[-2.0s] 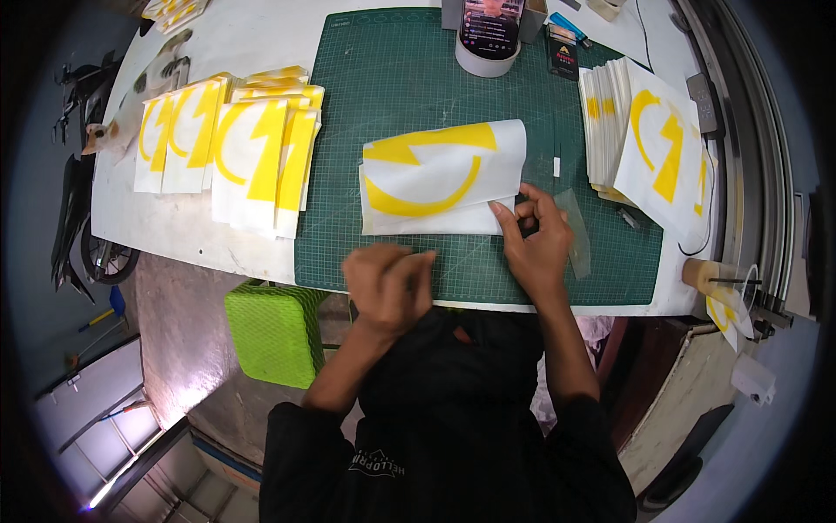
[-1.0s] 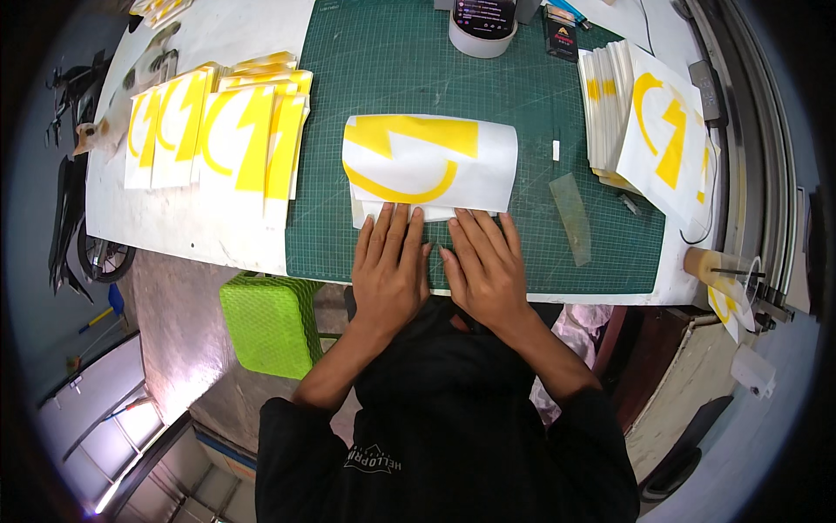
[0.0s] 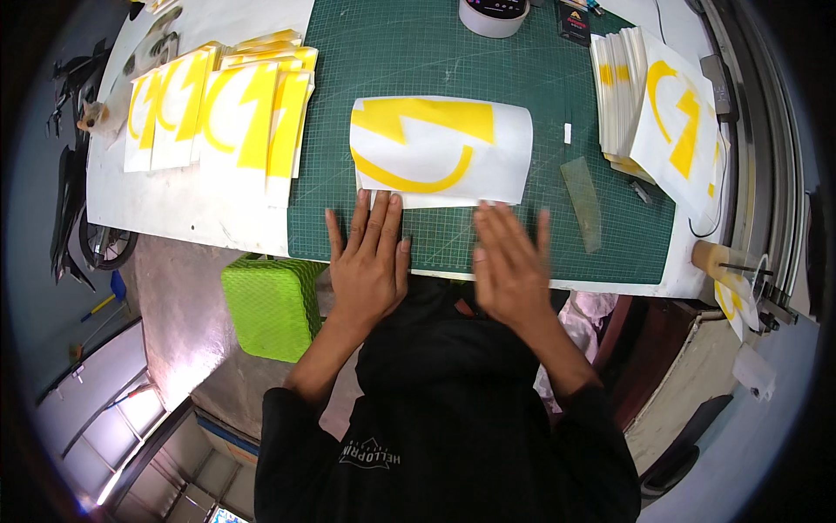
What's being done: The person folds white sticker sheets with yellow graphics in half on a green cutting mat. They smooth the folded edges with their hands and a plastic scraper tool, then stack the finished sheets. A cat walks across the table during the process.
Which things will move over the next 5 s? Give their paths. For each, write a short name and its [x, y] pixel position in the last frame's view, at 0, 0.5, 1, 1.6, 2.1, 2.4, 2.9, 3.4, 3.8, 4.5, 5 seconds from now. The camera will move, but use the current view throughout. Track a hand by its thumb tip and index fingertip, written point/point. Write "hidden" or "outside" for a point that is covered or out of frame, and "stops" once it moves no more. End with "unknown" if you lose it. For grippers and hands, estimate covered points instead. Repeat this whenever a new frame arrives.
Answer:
white sheet with yellow lightning logo: [440, 152] [469, 183] [469, 177] [467, 177] [460, 177] [458, 176] [459, 178] [472, 179] [476, 180] [480, 183] [474, 133]
left hand: [401, 243]/[393, 196] [483, 287]/[475, 228] [443, 258]/[470, 226] [457, 251]/[488, 199] [458, 243]/[469, 181] [421, 246]/[420, 186] [465, 272]/[465, 217] [451, 256]/[473, 217] [458, 261]/[474, 221] [427, 152]/[425, 121] [417, 218]/[437, 192]
right hand: [479, 252]/[482, 215] [573, 201]/[583, 153] [572, 99]/[536, 91] [581, 120]/[529, 86] [483, 272]/[480, 250] [497, 273]/[506, 236] [475, 194]/[487, 137] [552, 146]/[567, 106] [584, 125]/[543, 89] [550, 166]/[547, 125] [526, 241]/[537, 210]

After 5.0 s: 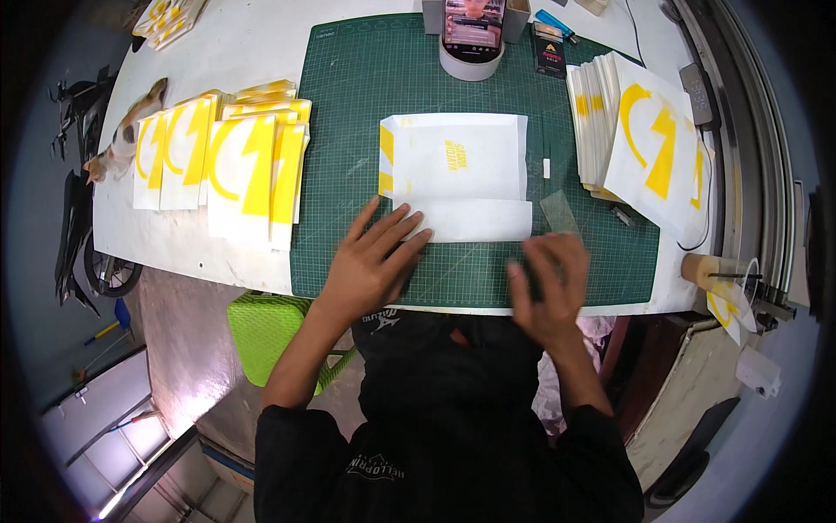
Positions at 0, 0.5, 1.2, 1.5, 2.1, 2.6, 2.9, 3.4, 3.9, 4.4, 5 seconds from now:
left hand: [408, 258]/[425, 234] [445, 260]/[443, 212] [441, 262]/[444, 216] [440, 262]/[445, 217] [433, 266]/[432, 217] [432, 265]/[426, 215] [434, 271]/[425, 217] [453, 288]/[419, 219] [460, 290]/[454, 231] [406, 269]/[402, 231] [408, 257]/[403, 221]
right hand: [509, 274]/[517, 245] [462, 268]/[476, 218] [465, 270]/[475, 226] [465, 271]/[475, 227] [467, 271]/[476, 228] [465, 268]/[475, 226] [465, 270]/[475, 226] [471, 277]/[489, 230] [460, 281]/[463, 238] [508, 244]/[519, 223] [531, 230]/[558, 199]

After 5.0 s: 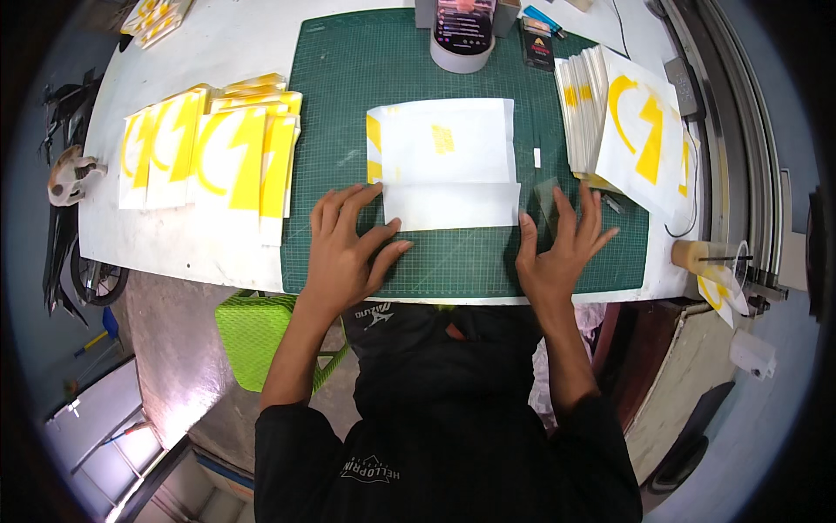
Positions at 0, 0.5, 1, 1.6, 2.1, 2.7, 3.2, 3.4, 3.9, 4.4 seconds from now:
white sheet with yellow lightning logo: [445, 163] [443, 185] [445, 186] [443, 185] [445, 185] [445, 186] [443, 186] [446, 186] [449, 188] [453, 198]
left hand: [399, 249]/[394, 213] [416, 232]/[423, 205] [429, 256]/[420, 210] [429, 257]/[420, 210] [441, 256]/[425, 206] [392, 248]/[387, 209] [390, 227]/[386, 212] [390, 227]/[387, 212] [401, 176]/[396, 130] [402, 252]/[414, 236]
right hand: [522, 219]/[548, 188] [479, 226]/[472, 205] [461, 255]/[469, 215] [461, 256]/[469, 215] [465, 248]/[471, 213] [516, 225]/[520, 199] [457, 215]/[492, 192] [522, 210]/[552, 194] [505, 168]/[502, 124] [499, 254]/[491, 244]

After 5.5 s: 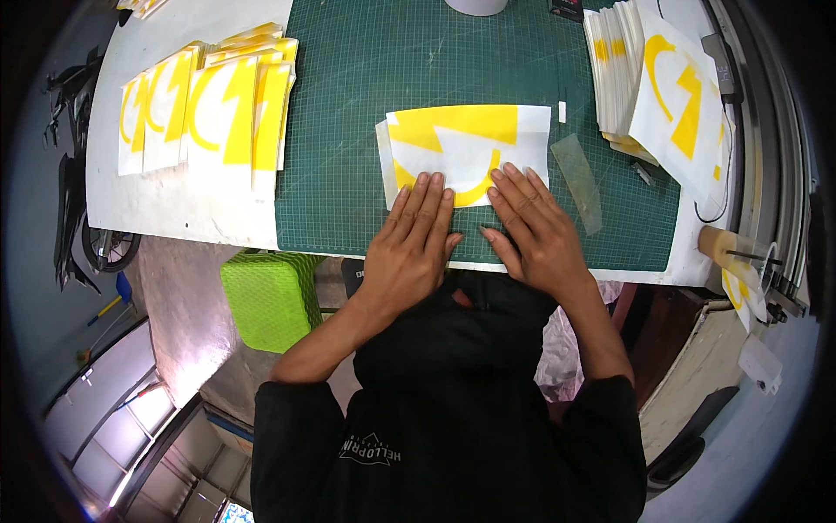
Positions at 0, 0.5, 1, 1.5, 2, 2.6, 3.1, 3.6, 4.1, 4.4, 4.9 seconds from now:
translucent plastic scraper: [577, 183] [577, 183] [577, 183] [577, 183] [577, 183] [577, 183] [577, 183] [577, 183] [577, 183] [589, 179] [600, 176]
left hand: [451, 235]/[448, 190] [451, 235]/[449, 192] [442, 238]/[433, 193] [439, 238]/[430, 193] [445, 236]/[433, 190] [417, 234]/[412, 192] [502, 247]/[470, 181] [454, 194]/[467, 160] [456, 186]/[428, 120] [443, 183]/[416, 120] [428, 191]/[398, 125]
right hand: [489, 230]/[493, 193] [487, 231]/[492, 192] [499, 229]/[508, 192] [498, 229]/[507, 191] [496, 230]/[506, 191] [532, 210]/[543, 178] [536, 203]/[545, 172] [485, 113]/[491, 82] [436, 201]/[450, 128] [531, 170]/[558, 123] [591, 188]/[612, 191]

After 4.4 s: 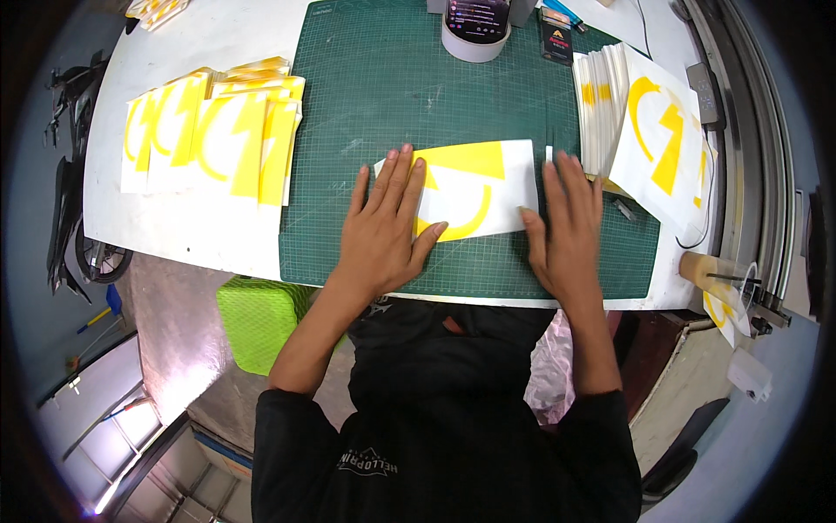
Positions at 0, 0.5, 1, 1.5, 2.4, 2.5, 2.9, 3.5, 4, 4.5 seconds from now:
translucent plastic scraper: [571, 220] [584, 217] [560, 216] [557, 216] [553, 229] stops
left hand: [439, 222]/[416, 162] [425, 230]/[398, 166] [417, 246]/[396, 171] [418, 245]/[389, 173] [414, 242]/[395, 177] [413, 242]/[394, 178] [414, 243]/[393, 177] [420, 252]/[383, 169] [418, 248]/[395, 181] [414, 232]/[389, 172]
right hand: [520, 211]/[547, 166] [577, 225]/[596, 227] [557, 229]/[578, 217] [560, 226]/[583, 214] [423, 290]/[423, 243] [424, 293]/[422, 244] [422, 299]/[428, 245] [416, 297]/[424, 244] [419, 296]/[428, 246] [426, 292]/[433, 244]

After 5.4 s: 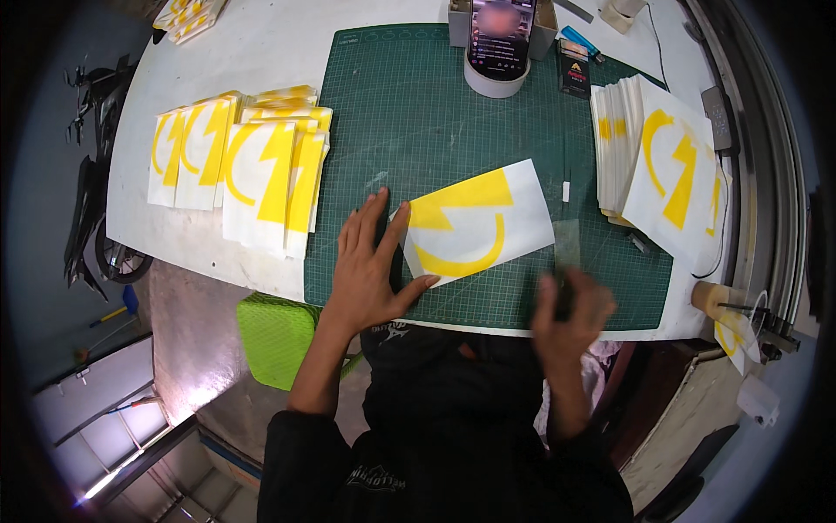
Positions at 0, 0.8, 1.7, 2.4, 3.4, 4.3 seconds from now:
translucent plastic scraper: [567, 255] [575, 261] [479, 253] [439, 243] [427, 213] [463, 264]
right hand: [536, 285]/[566, 269] [566, 277]/[588, 278] [487, 273]/[494, 262] [454, 262]/[455, 245] [446, 227]/[450, 229] [471, 289]/[474, 278]

